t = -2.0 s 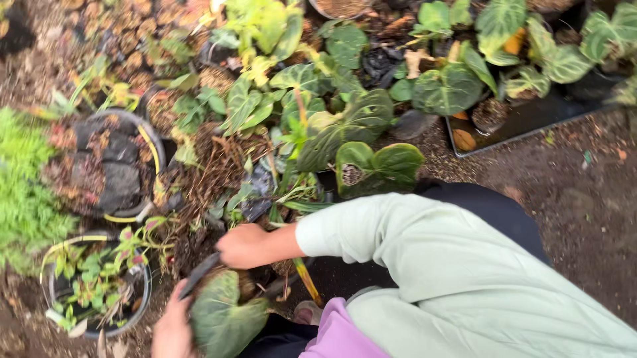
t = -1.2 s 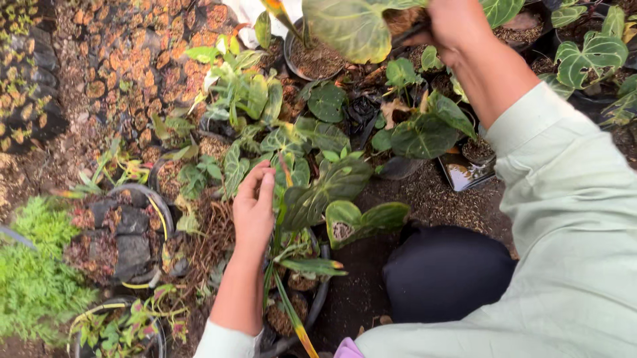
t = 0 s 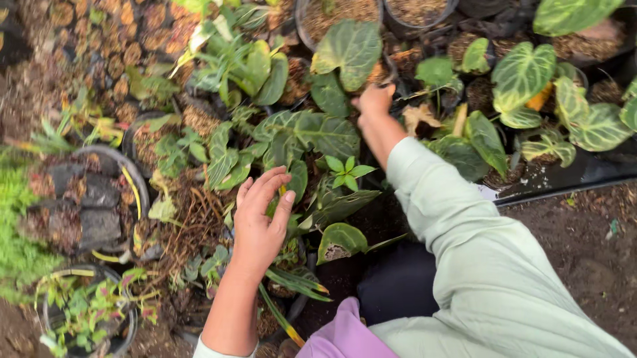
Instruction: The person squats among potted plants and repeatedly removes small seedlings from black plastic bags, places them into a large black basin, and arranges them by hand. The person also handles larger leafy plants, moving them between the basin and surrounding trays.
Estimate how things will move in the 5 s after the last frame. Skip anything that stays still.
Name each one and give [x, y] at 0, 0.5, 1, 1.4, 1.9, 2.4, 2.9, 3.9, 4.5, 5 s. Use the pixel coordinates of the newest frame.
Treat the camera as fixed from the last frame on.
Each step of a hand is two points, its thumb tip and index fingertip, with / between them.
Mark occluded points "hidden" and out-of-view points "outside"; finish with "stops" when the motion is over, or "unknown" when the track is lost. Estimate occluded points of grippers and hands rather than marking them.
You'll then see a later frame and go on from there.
heart-leaf plant in black polybag: [360, 65] [361, 79] stops
flat empty black polybag: hidden hidden [234, 311] [234, 311] [234, 311] [234, 311] [234, 311] [144, 251] [158, 237] [151, 283]
left hand: [291, 195]/[288, 179] [158, 269]/[161, 258] [154, 267]/[153, 262] [168, 263]/[163, 259] [179, 261]/[175, 260] [227, 284]/[213, 269] [225, 264]/[223, 262] [146, 250]/[147, 237] [158, 250]/[149, 237] [224, 258]/[224, 233]
right hand: [370, 73]/[378, 70] [376, 41]/[391, 23] [254, 268]/[238, 279] [235, 264]/[231, 264] [217, 194]/[204, 193] [216, 213]/[197, 203] [263, 225]/[261, 215] [284, 217]/[282, 206] [291, 234]/[289, 215] [295, 245]/[274, 228]

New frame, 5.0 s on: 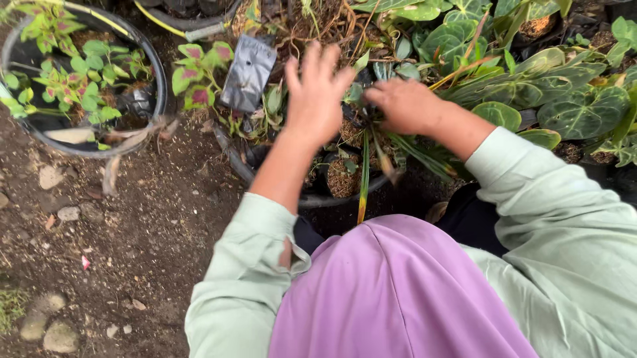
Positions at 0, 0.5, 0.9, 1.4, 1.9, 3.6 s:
empty black polybag: [351, 100] [351, 100] [344, 103] [371, 37] [363, 68] [363, 68]
left hand: [326, 98]/[348, 70] [304, 55]/[296, 49] [338, 130]/[311, 130] [322, 152]/[299, 145] [328, 136]/[308, 139] [279, 80]/[283, 83]
right hand: [385, 127]/[372, 102] [388, 121]/[376, 124] [349, 127]/[357, 104] [374, 31]/[376, 38] [356, 97]/[360, 95] unknown

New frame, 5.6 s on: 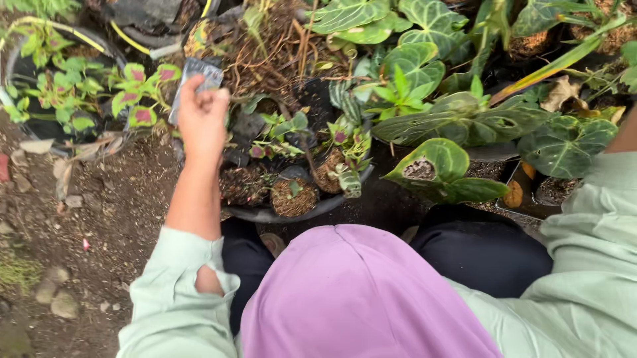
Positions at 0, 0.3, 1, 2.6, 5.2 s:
empty black polybag: [317, 101] [317, 101] [301, 91] hidden hidden
folded black polybag: [244, 134] [244, 134] [211, 80] [207, 107] [207, 107]
polybag of husk soil with tiny seedling: [295, 194] [295, 194] [295, 194] [295, 194] [189, 82]
left hand: [226, 92]/[204, 76] [302, 139]/[300, 122] [252, 147]/[251, 144] [291, 171]/[291, 163] [165, 64]/[175, 66]

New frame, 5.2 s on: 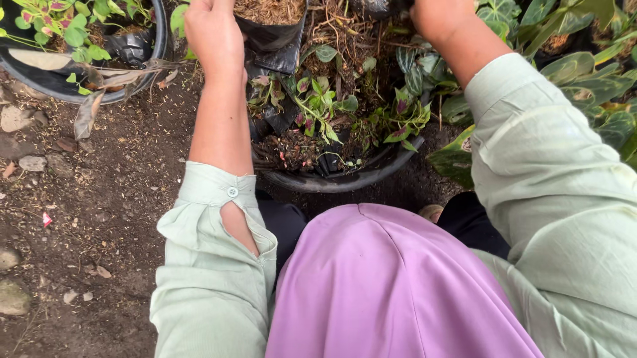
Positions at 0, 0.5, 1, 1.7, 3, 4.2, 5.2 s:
polybag of husk soil with tiny seedling: [271, 15] [275, 32] [280, 51] [262, 36] [267, 43] [310, 124] [266, 108]

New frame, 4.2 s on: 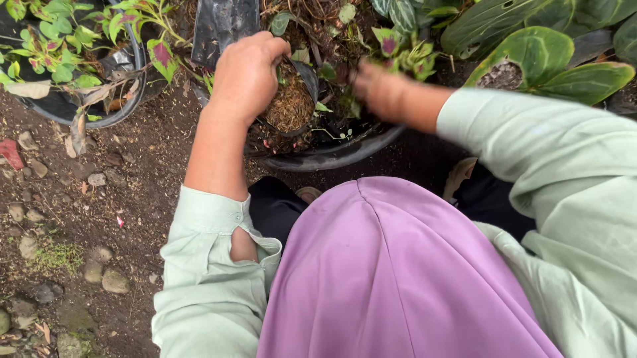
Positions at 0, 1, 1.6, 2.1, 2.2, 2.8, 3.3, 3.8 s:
polybag of husk soil with tiny seedling: [291, 99] [248, 92] [252, 90] [244, 69] [231, 64] [234, 48] [248, 78] [291, 78]
dark clump of roots and soil: [279, 141] [279, 141] [279, 141] [279, 141] [270, 128] [329, 132] [339, 45] outside
left hand: [270, 56]/[284, 51] [214, 56]/[224, 49] [226, 56]/[226, 52] [211, 31]/[214, 25] [194, 24]/[197, 12] [184, 18]/[183, 19] [221, 41]/[221, 31] [266, 43]/[271, 41]
right hand: [391, 106]/[381, 101] [386, 81]/[373, 86] [402, 101]/[399, 86] [318, 152]/[287, 120] [302, 156]/[256, 124] [360, 150]/[320, 127] [379, 74]/[365, 5] outside

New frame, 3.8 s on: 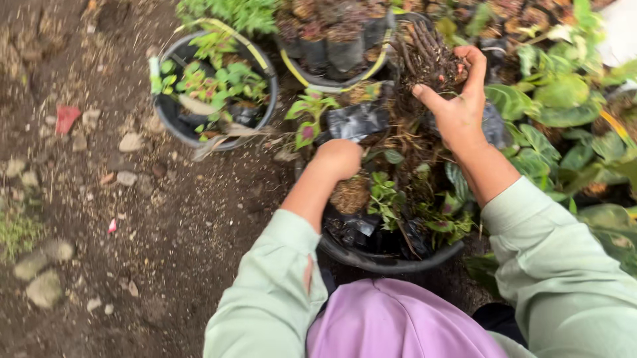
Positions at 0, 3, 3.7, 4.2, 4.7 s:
polybag of husk soil with tiny seedling: [350, 192] [329, 181] [342, 212] [350, 231] [368, 243]
crumpled black polybag: [370, 239] [370, 239] [374, 242] [428, 193] [418, 182]
left hand: [347, 162]/[349, 162] [321, 146]/[321, 139] unknown
right hand: [415, 88]/[455, 54] [551, 275]/[542, 255] [399, 243]/[394, 236] [455, 201]/[455, 201] [440, 190]/[439, 185]

